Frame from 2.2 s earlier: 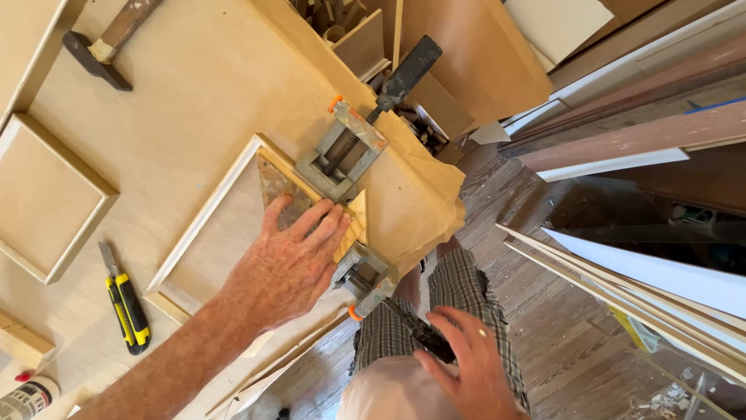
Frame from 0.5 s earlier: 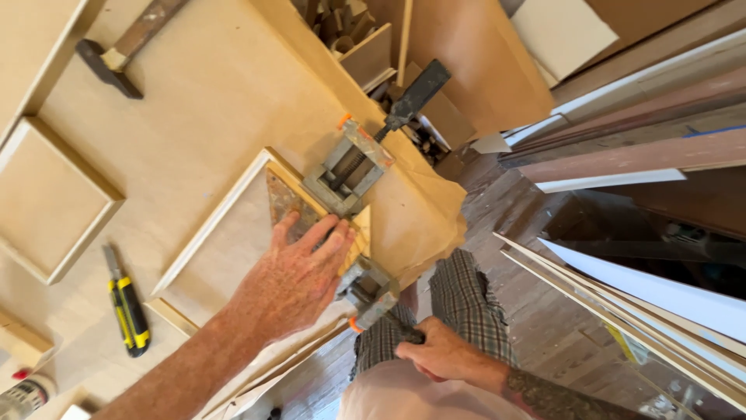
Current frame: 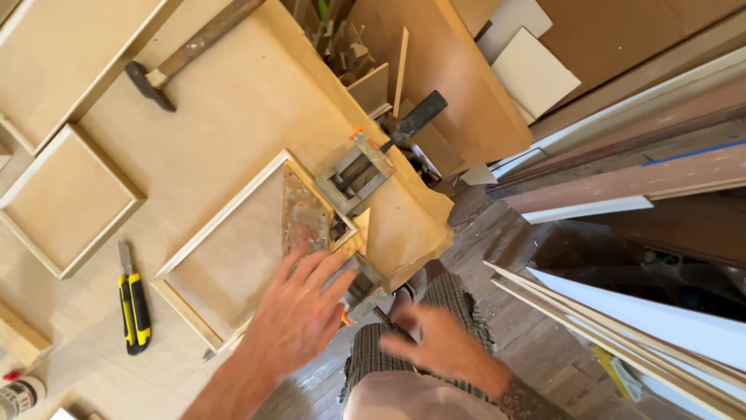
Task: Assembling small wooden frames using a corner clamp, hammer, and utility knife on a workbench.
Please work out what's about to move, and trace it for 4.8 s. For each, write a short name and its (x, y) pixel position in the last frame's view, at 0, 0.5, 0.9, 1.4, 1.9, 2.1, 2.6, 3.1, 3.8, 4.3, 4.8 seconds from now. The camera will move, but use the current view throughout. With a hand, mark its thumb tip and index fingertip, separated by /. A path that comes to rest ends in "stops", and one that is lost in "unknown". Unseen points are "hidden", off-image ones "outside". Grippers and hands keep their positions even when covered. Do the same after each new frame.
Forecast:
small gray strip of nails: (210, 354) (210, 354) (210, 354) (210, 354) (212, 370) (213, 377) outside outside (195, 395) (191, 364) (191, 364)
black clamp screw handle: (400, 334) (405, 358) (405, 358) (405, 358) (405, 358) (405, 358) (405, 358) (405, 358) (405, 358) hidden hidden
left hand: (342, 308)/(354, 272) (339, 411)/(355, 409) outside outside (232, 347)/(222, 334) (220, 381)/(218, 372) outside outside (201, 371)/(180, 367) (346, 241)/(341, 243) (346, 232)/(345, 240)
right hand: (380, 342)/(390, 326) (375, 270)/(385, 209) outside outside outside outside outside outside (275, 410)/(267, 410) (348, 218)/(341, 218) (349, 202)/(342, 201)

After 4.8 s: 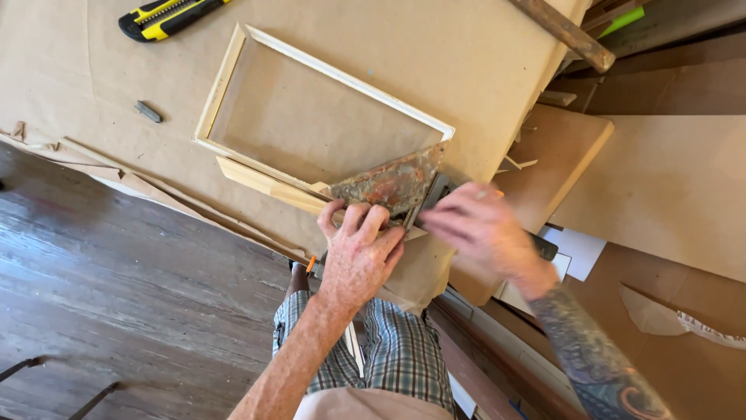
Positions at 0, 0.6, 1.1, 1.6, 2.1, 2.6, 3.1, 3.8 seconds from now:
wooden-handled hammer: (545, 16) (531, 5) (730, 247) (469, 311) (459, 316) (453, 312) (446, 305) (445, 306)
left hand: (402, 235)/(395, 238) (394, 227)/(388, 238) (395, 234)/(389, 237) (395, 233)/(389, 238) (391, 235)/(388, 240) (391, 232)/(385, 240) (388, 226)/(382, 240) (384, 233)/(384, 240)
right hand: (431, 225)/(429, 217) (552, 46)/(568, 15) (651, 305)/(665, 263) (474, 376)/(492, 326) (462, 370)/(477, 324) (457, 368)/(472, 318) (452, 364)/(465, 314) (450, 361)/(460, 312)

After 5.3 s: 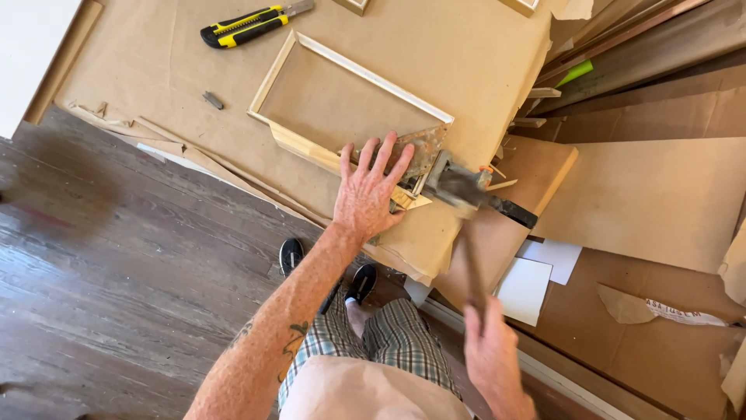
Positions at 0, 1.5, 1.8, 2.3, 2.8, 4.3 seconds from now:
wooden-handled hammer: (472, 262) (527, 244) (548, 120) (517, 67) stops
black clamp screw handle: hidden hidden hidden (342, 273) (345, 286) (340, 311)
black clamp screw handle: (516, 213) (516, 213) (516, 213) (516, 213) (502, 206) (521, 216)
left hand: (406, 218)/(411, 146) (416, 228)/(421, 189) (426, 241)/(424, 191) (357, 270)/(328, 256) (363, 281)/(359, 297) (358, 316)/(332, 304)
right hand: (471, 310)/(471, 298) (527, 299)/(511, 290) (557, 161)/(559, 151) (536, 108)/(540, 101) (494, 219)/(511, 224) (544, 199)/(505, 233)

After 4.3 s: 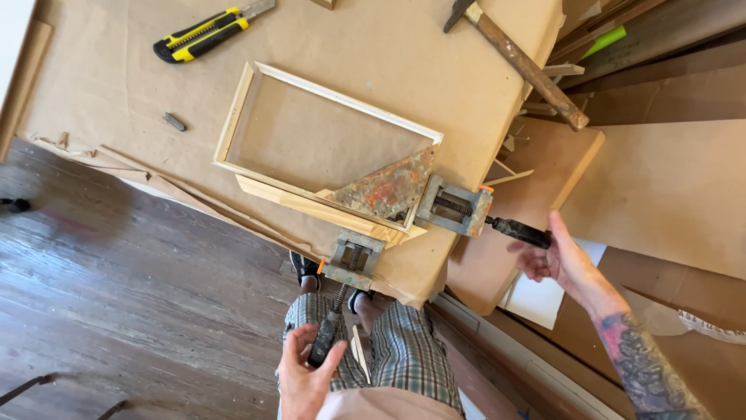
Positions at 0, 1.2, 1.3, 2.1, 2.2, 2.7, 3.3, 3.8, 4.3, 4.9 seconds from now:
paint-stained trapezoid block: (386, 190) (386, 190) (386, 190) (402, 184) (397, 186) (391, 193) (401, 186) (394, 174) (337, 149) (321, 142)
left hand: (344, 345)/(319, 329) (302, 315)/(326, 314) (329, 300)/(300, 281) (397, 217)/(389, 166) (402, 227)/(377, 155) (346, 240)/(373, 218) (393, 224)/(390, 165) (384, 211)/(379, 149) (317, 186)/(334, 120) (309, 208)/(314, 199)
right hand: (553, 213)/(509, 250) (532, 248)/(533, 229) (527, 252)/(534, 232) (549, 249)/(544, 235) (552, 247)/(546, 234) (541, 230)/(527, 250) (531, 243)/(529, 235) (524, 254)/(533, 238) (520, 254)/(531, 228) (453, 153)/(456, 133)

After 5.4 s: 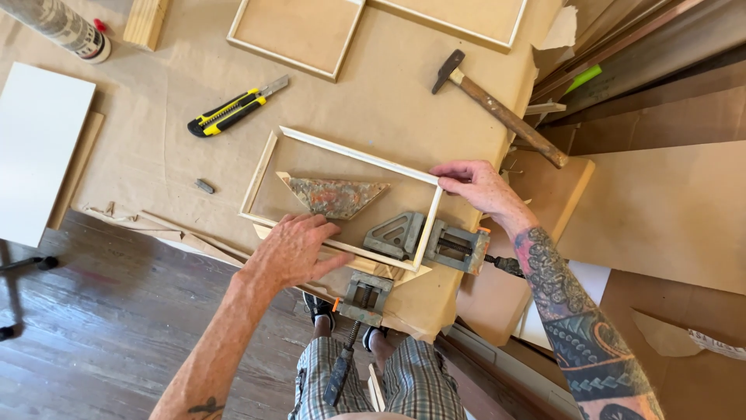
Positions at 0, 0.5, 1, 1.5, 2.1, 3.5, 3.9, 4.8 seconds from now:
open rectangular wooden frame: (342, 198) (230, 222) outside outside hidden outside (220, 124) (348, 195)
left hand: (346, 255)/(335, 236) (179, 244)/(184, 154) outside outside outside outside outside (265, 183)/(265, 177)
right hand: (438, 182)/(431, 171) (453, 167)/(421, 170) outside outside unknown

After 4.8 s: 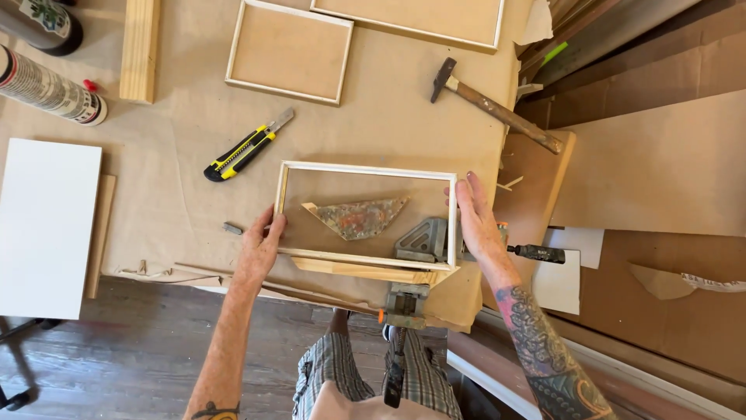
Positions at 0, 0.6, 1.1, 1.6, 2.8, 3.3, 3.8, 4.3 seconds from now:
paint-stained trapezoid block: (356, 218) (356, 218) (356, 218) (356, 218) (369, 211) (396, 219) (416, 237) (420, 235)
left hand: (281, 216)/(277, 208) (284, 235)/(276, 204) (275, 302)/(290, 232) outside (367, 216)/(364, 185) (395, 213)/(403, 198) (420, 227)/(424, 209) (426, 232)/(426, 213)
right hand: (462, 183)/(471, 174) (470, 182)/(468, 184) (493, 303)/(405, 289) outside/(313, 382) (442, 412)/(432, 408) (479, 378)/(481, 378) (492, 224)/(496, 208) (450, 201)/(457, 178)

